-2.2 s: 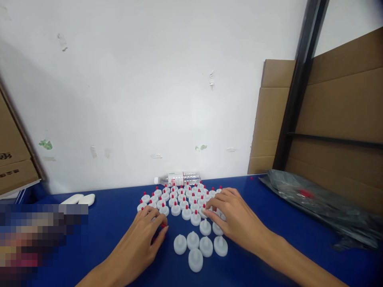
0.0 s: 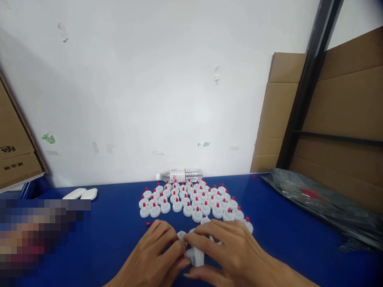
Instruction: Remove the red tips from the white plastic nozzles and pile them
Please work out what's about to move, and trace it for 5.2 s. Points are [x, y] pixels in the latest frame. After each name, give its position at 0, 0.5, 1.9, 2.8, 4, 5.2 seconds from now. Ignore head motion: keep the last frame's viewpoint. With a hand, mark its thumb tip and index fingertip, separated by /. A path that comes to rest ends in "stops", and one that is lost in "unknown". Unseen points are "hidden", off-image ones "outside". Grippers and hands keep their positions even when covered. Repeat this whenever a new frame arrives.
white plastic nozzle: [197, 255] [197, 236] [218, 224] stops
white plastic nozzle: [237, 229] [237, 229] [237, 229] [227, 217] [193, 247] [232, 224]
small red tip: hidden hidden hidden [229, 207] [179, 249] [162, 217]
left hand: [183, 255]/[184, 260] [169, 243]/[170, 261] [163, 216]/[163, 223] [162, 211]/[157, 225] [178, 247]/[181, 258] [164, 219]/[165, 223]
right hand: [191, 280]/[187, 242] [201, 242]/[191, 227] [219, 220]/[220, 216] [221, 215]/[224, 217] [191, 260]/[196, 255] [226, 219]/[230, 219]

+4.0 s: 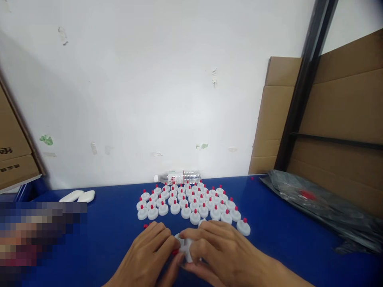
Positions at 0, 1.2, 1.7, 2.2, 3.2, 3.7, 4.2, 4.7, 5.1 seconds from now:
white plastic nozzle: [189, 250] [230, 226] [229, 233] stops
white plastic nozzle: [244, 227] [244, 227] [244, 227] [246, 223] [194, 224] [188, 259] [188, 258] [218, 199] [221, 203]
small red tip: [175, 252] [160, 219] hidden hidden hidden hidden hidden hidden hidden
small red tip: [245, 220] hidden hidden [251, 217] [204, 227] hidden hidden hidden hidden
left hand: [174, 250]/[178, 261] [162, 221]/[163, 226] [166, 228]/[168, 232] [163, 228]/[166, 233] [176, 254]/[187, 248] [178, 257]/[179, 261] [181, 255]/[180, 270] [160, 219]/[152, 242] [162, 219]/[157, 241]
right hand: [188, 263]/[192, 258] [223, 221]/[227, 221] [237, 215]/[239, 217] [253, 230]/[244, 218] [199, 235]/[192, 218] outside/[184, 249] [188, 271]/[184, 251] [220, 199]/[215, 195] [217, 202]/[218, 200]

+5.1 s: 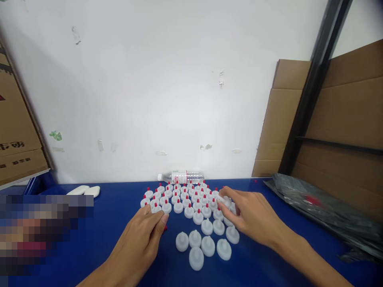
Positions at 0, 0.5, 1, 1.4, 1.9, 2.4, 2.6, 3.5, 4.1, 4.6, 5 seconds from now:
white plastic nozzle: [227, 203] [239, 207] [244, 231] stops
white plastic nozzle: [239, 217] [239, 217] [239, 217] [237, 207] [194, 247] [196, 248] [196, 245] [188, 249] [235, 204] [239, 218] [239, 218]
white plastic nozzle: hidden hidden hidden hidden [236, 206] [236, 206] [236, 206] [236, 206] [236, 206] [236, 206] [225, 209]
small red tip: hidden hidden hidden [237, 198] [221, 221] [192, 261] hidden hidden hidden hidden hidden
left hand: [167, 217]/[161, 238] [169, 220]/[163, 236] [168, 226]/[170, 230] [169, 225]/[170, 229] [193, 264]/[186, 259] [191, 266]/[186, 256] [182, 250]/[185, 257] [178, 257]/[174, 271] [170, 216]/[168, 224] [169, 218]/[174, 215] [168, 219]/[168, 225]
right hand: [222, 203]/[222, 200] [234, 202]/[239, 204] [240, 207]/[242, 210] [239, 200]/[237, 201] [195, 254]/[193, 256] [194, 252]/[196, 260] [191, 255]/[190, 249] [195, 253]/[188, 242] [235, 197]/[237, 199] [237, 200]/[238, 206] [229, 196]/[231, 202]

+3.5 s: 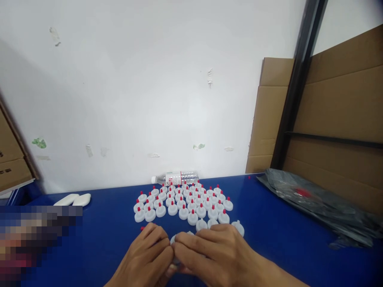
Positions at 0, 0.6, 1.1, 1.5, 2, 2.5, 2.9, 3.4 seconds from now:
white plastic nozzle: [178, 254] [228, 203] [233, 216] stops
white plastic nozzle: [228, 205] [228, 205] [228, 205] [217, 208] [202, 213] [180, 255] [205, 196] hidden
left hand: [169, 263]/[165, 277] [162, 220]/[161, 228] [162, 222]/[167, 218] [161, 223]/[162, 229] [159, 226]/[164, 228] [175, 252]/[171, 265] [159, 230]/[158, 246] [159, 216]/[156, 231]
right hand: [186, 257]/[179, 246] [228, 195]/[230, 197] [230, 198]/[231, 204] [222, 195]/[225, 200] [203, 221]/[196, 212] [183, 264]/[185, 268] [214, 204]/[206, 205] [223, 196]/[230, 208]

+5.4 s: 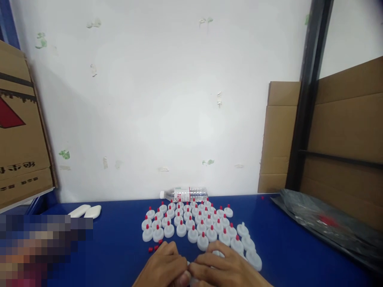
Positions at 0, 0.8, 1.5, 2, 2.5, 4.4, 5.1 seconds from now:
white plastic nozzle: [193, 277] [238, 215] [238, 223] stops
white plastic nozzle: [228, 211] [228, 211] [229, 206] outside [223, 215] [231, 213] [231, 213]
white plastic nozzle: hidden hidden hidden hidden hidden [202, 286] [219, 245]
small red tip: [229, 206] [229, 206] [209, 243] outside hidden hidden hidden
left hand: [189, 275]/outside [169, 236]/[166, 248] [170, 239]/[172, 248] outside/[181, 285] unknown
right hand: [195, 282]/[191, 286] [233, 206]/[238, 224] [230, 207]/[224, 207] outside [229, 225]/[218, 225] outside/[198, 274] [215, 246]/[211, 245]

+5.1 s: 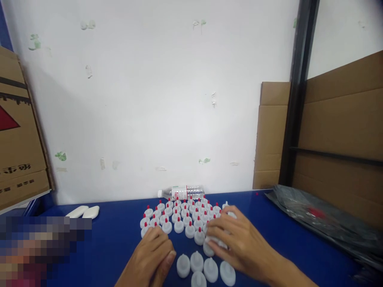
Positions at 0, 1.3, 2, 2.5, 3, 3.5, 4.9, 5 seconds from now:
white plastic nozzle: hidden [220, 220] [198, 281] [214, 224] [203, 232] [199, 250] [196, 252] [196, 252]
white plastic nozzle: hidden hidden hidden hidden hidden hidden [197, 269] [211, 239]
left hand: [173, 254]/[173, 270] [145, 221]/[143, 232] unknown
right hand: [210, 238]/[207, 238] [220, 221]/[218, 228] outside/[188, 268] [214, 229]/[208, 225] [208, 236]/[203, 237] [207, 244]/[209, 261] [201, 259]/[195, 252] [210, 240]/[203, 235]

